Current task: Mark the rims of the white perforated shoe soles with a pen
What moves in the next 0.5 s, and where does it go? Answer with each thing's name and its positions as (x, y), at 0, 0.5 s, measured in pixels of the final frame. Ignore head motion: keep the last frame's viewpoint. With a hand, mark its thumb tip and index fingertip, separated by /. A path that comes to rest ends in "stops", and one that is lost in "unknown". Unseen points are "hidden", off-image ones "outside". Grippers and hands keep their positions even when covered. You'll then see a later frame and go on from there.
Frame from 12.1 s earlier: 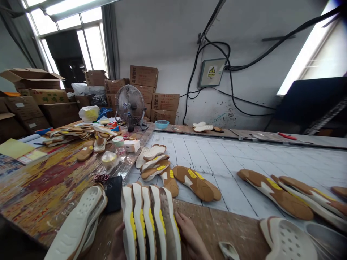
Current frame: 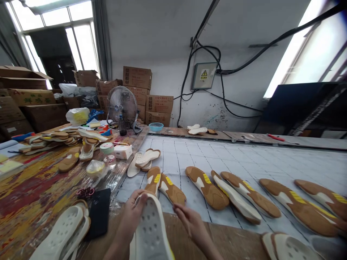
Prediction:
left hand: (147, 193)/(149, 197) (145, 206)/(145, 201)
right hand: (175, 208)/(171, 206) (179, 190)/(172, 195)

